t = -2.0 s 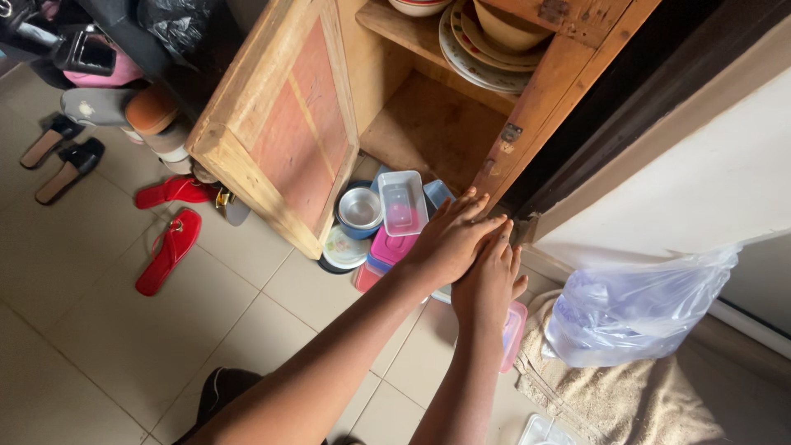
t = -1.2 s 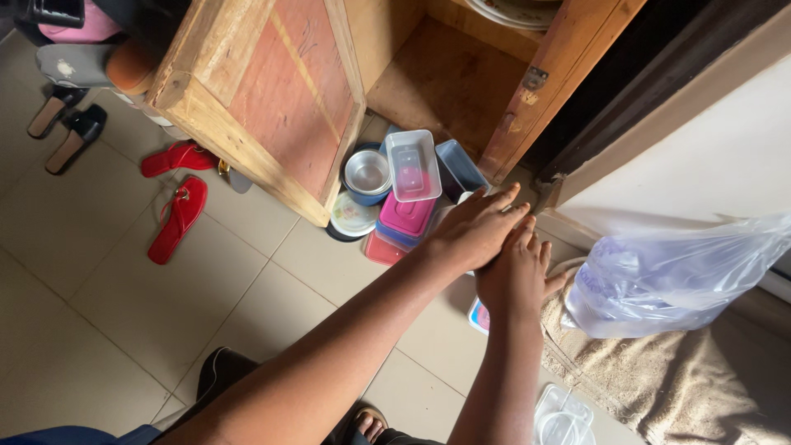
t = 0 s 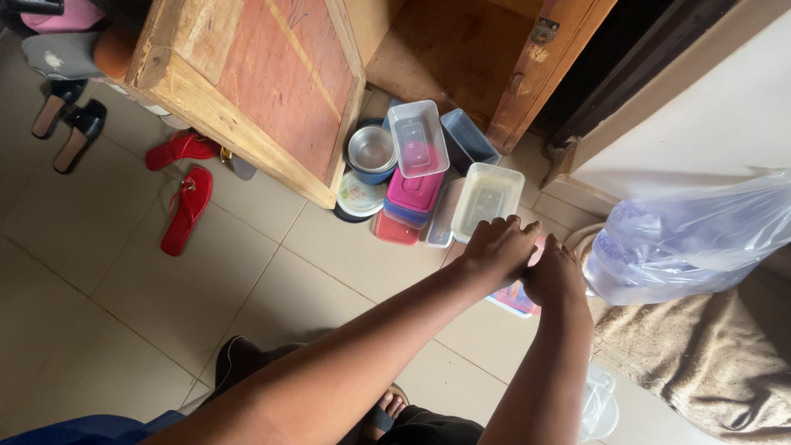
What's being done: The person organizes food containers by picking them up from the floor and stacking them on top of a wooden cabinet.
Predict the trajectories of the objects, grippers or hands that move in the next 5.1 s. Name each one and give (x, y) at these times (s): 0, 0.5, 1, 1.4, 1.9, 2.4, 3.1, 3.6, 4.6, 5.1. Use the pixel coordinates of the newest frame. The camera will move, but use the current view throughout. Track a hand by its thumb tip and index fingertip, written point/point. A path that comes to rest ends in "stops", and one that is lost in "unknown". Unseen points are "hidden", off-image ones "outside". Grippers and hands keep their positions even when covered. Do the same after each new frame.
clear plastic container with pink lid: (524, 282) (524, 282) (524, 282) (524, 282) (524, 282) (524, 282) (595, 213) (612, 210) (580, 192) (484, 141)
left hand: (531, 259)/(533, 229) (533, 251)/(520, 245) (525, 244)/(524, 248) (530, 258)/(517, 254) (526, 264)/(519, 267) (516, 280)/(510, 272) (526, 282)/(526, 274) (540, 279)/(528, 277) (538, 198)/(509, 204) (501, 153)/(468, 151)
right hand: (521, 268)/(549, 240) (527, 264)/(555, 259) (537, 259)/(540, 274) (544, 267)/(552, 285) (535, 276)/(542, 289) (533, 294)/(545, 302) (530, 290)/(562, 303) (574, 298)/(597, 322) (581, 204)/(591, 219) (542, 175)/(570, 186)

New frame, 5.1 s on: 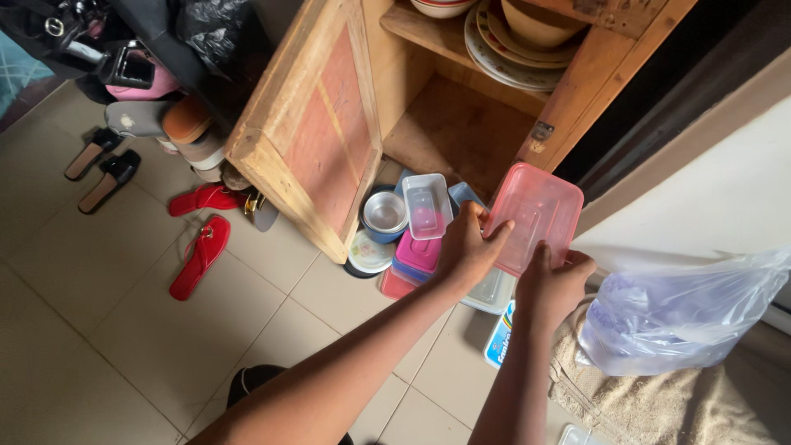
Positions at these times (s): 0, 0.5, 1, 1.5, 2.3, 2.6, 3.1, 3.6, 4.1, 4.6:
clear plastic container with pink lid: (533, 221) (502, 200) (496, 181) (489, 176) (487, 171) (488, 169) (483, 162) (475, 153) (471, 135) (467, 126)
left hand: (511, 222)/(482, 217) (480, 213)/(446, 203) (481, 193)/(446, 176) (477, 198)/(440, 145) (476, 192)/(438, 137) (477, 192)/(440, 136) (473, 189)/(435, 132) (464, 176)/(420, 119) (458, 157)/(415, 96) (454, 151)/(410, 87)
right hand: (544, 244)/(566, 256) (498, 230)/(533, 239) (493, 208)/(531, 211) (485, 208)/(514, 208) (484, 202)/(515, 202) (483, 202)/(516, 203) (488, 207)/(511, 194) (486, 206)/(506, 186) (489, 195)/(505, 173) (483, 193)/(503, 165)

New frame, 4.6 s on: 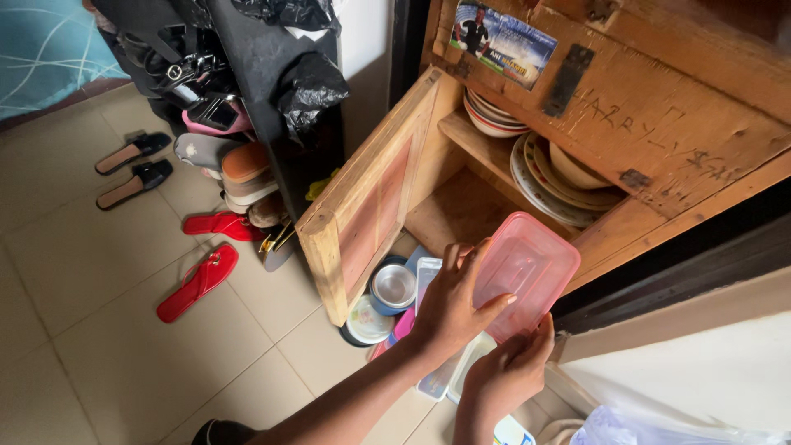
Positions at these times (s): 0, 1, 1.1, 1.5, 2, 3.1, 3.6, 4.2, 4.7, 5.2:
clear plastic container with pink lid: (523, 277) (539, 281) (537, 278) (549, 285) (603, 252) outside outside outside outside outside
left hand: (510, 299)/(484, 236) (520, 306)/(494, 244) (522, 306)/(494, 241) (535, 313)/(499, 244) (575, 278)/(533, 197) outside outside outside outside outside
right hand: (524, 338)/(545, 317) (529, 308)/(571, 323) (529, 310)/(571, 322) (544, 319)/(582, 333) (583, 284)/(624, 313) outside outside outside outside outside

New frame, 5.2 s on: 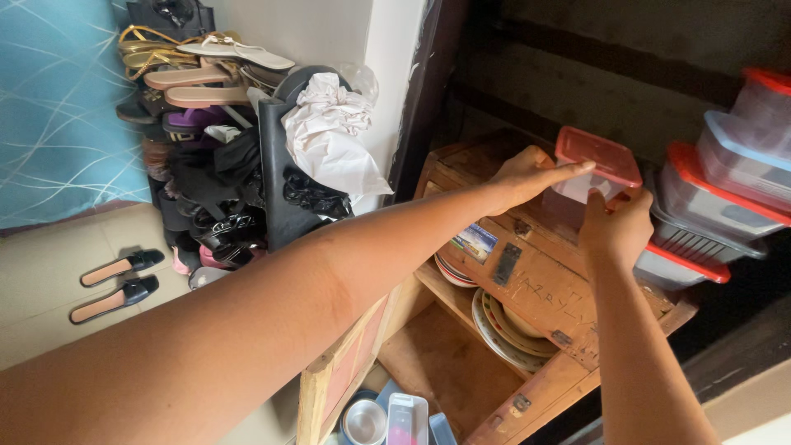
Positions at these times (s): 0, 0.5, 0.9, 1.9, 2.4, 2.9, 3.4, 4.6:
clear plastic container with pink lid: (593, 167) (592, 163) (590, 165) (575, 172) (575, 172) (575, 172) (575, 172) hidden
left hand: (588, 170)/(549, 184) (583, 169)/(552, 164) (583, 185)/(548, 165) (564, 212)/(524, 141) (544, 250)/(534, 181) (496, 302)/(509, 247) (492, 366)/(501, 313) outside
right hand: (594, 193)/(621, 195) (602, 203)/(614, 196) (591, 194)/(612, 197) (558, 237)/(606, 202) (540, 259)/(582, 233) (506, 312)/(547, 294) (487, 374)/(526, 355) outside

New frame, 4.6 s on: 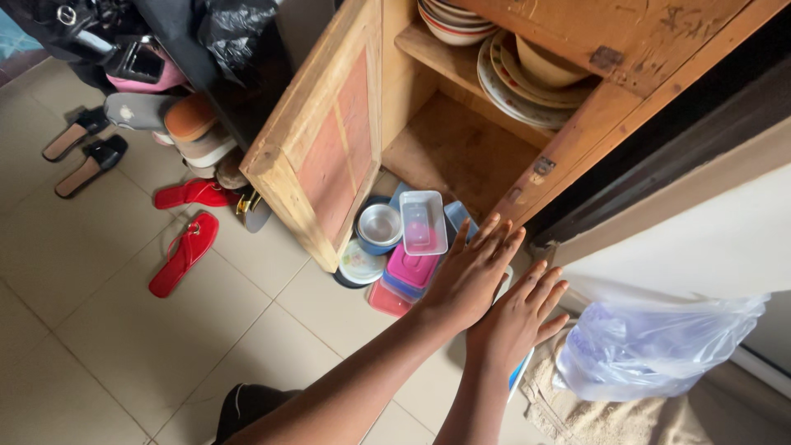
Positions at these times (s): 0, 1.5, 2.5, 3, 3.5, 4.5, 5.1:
blue and white Fanice ice cream tub: (518, 368) (518, 368) (518, 368) (518, 368) (518, 368) (518, 368) (526, 348)
left hand: (503, 270)/(516, 227) (530, 328)/(536, 288) (498, 343)/(494, 319) (490, 364)/(485, 346) (487, 355)/(476, 329) (501, 348)/(488, 336) (504, 352)/(494, 341)
right hand: (493, 284)/(548, 263) (525, 343)/(555, 330) (505, 353)/(533, 358) (501, 354)/(529, 361) (501, 357)/(528, 365) (500, 357)/(520, 363) (496, 360)/(506, 369)

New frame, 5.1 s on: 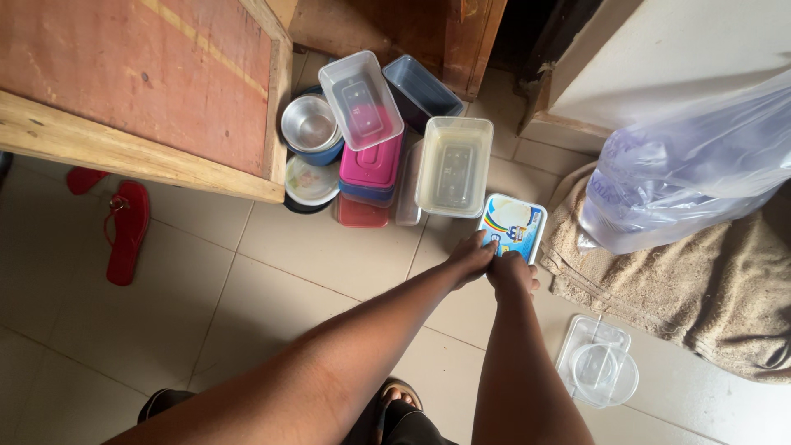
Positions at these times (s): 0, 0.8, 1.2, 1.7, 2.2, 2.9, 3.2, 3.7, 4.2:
blue and white Fanice ice cream tub: (509, 234) (516, 253) (515, 254) (528, 252) (564, 238) (568, 141) hidden hidden hidden
left hand: (496, 241)/(486, 230) (504, 256)/(499, 247) (494, 257)/(492, 238) (505, 246)/(486, 239) (536, 224)/(508, 230) (498, 130)/(467, 129) (464, 63)/(390, 6) outside unknown
right hand: (490, 252)/(508, 257) (517, 264)/(545, 280) (505, 261)/(545, 275) (550, 253)/(566, 281) (589, 227)/(592, 266) (583, 151)/(604, 191) (569, 79)/(608, 116) outside unknown

